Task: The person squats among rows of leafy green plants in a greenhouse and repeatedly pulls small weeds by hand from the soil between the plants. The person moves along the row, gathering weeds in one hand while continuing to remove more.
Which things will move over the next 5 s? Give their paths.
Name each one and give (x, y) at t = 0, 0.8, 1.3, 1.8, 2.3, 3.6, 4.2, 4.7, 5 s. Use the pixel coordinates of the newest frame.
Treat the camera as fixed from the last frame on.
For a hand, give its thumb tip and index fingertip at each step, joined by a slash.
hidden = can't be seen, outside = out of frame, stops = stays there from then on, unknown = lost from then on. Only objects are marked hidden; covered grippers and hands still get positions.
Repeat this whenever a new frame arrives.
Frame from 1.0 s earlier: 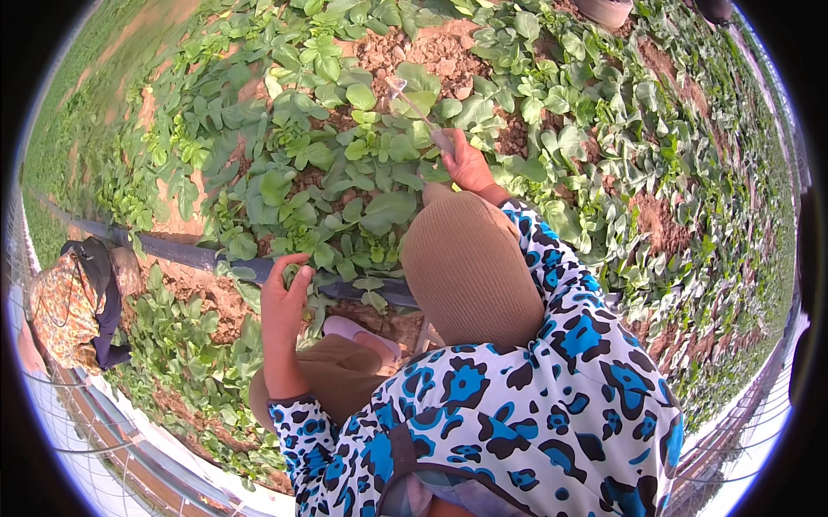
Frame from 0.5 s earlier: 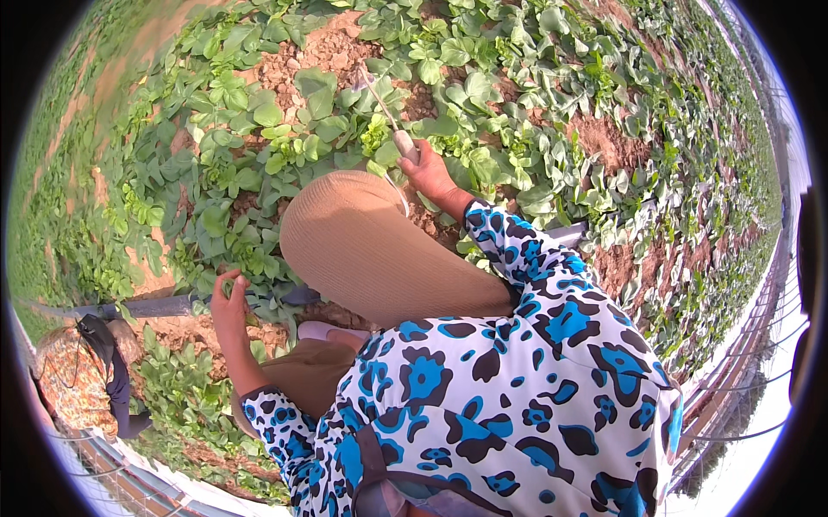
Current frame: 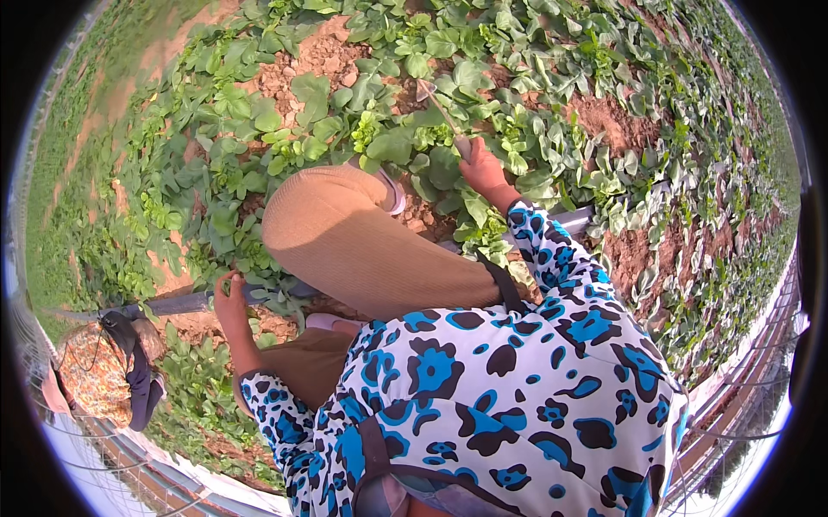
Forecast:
small hand hoe with wooden handle: (450, 121) (424, 111) (408, 108) (410, 106) (478, 116) (529, 202) (526, 211) (508, 189) (438, 152)
left hand: (234, 276)/(234, 274) (204, 305)/(208, 301) (208, 303)/(211, 300) (207, 303)/(210, 300) (206, 304)/(210, 301) (204, 309)/(208, 307) (211, 306)/(213, 304) (208, 317)/(206, 313) (204, 318)/(200, 310)
right hand: (461, 161)/(470, 144) (437, 145)/(434, 123) (434, 143)/(424, 120) (439, 138)/(426, 114) (486, 155)/(497, 138) (530, 225)/(543, 221) (530, 233)/(543, 226) (507, 228)/(517, 223) (446, 186)/(452, 185)

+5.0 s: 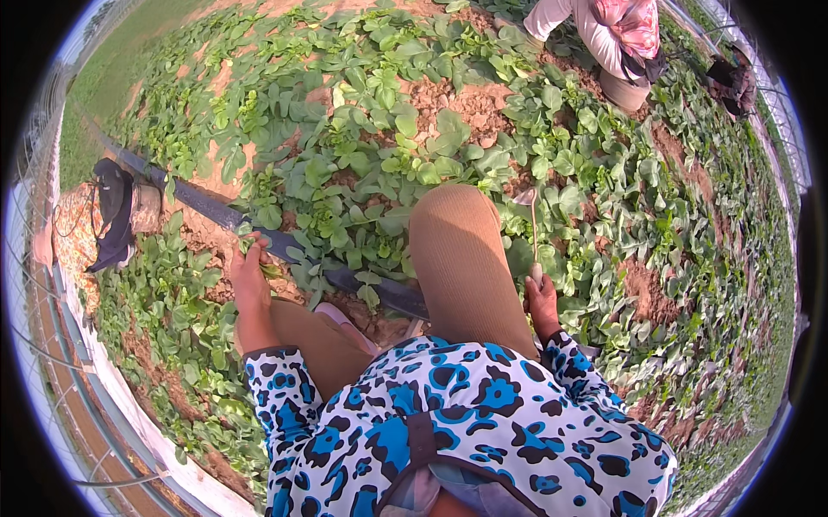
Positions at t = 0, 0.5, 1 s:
small hand hoe with wooden handle: (536, 248) (509, 99) (352, 144)
left hand: (254, 243)/(253, 233) (303, 220)/(298, 213) (325, 200)/(307, 192)
right hand: (526, 278)/(528, 279) (510, 140)/(503, 134) (381, 181)/(375, 177)

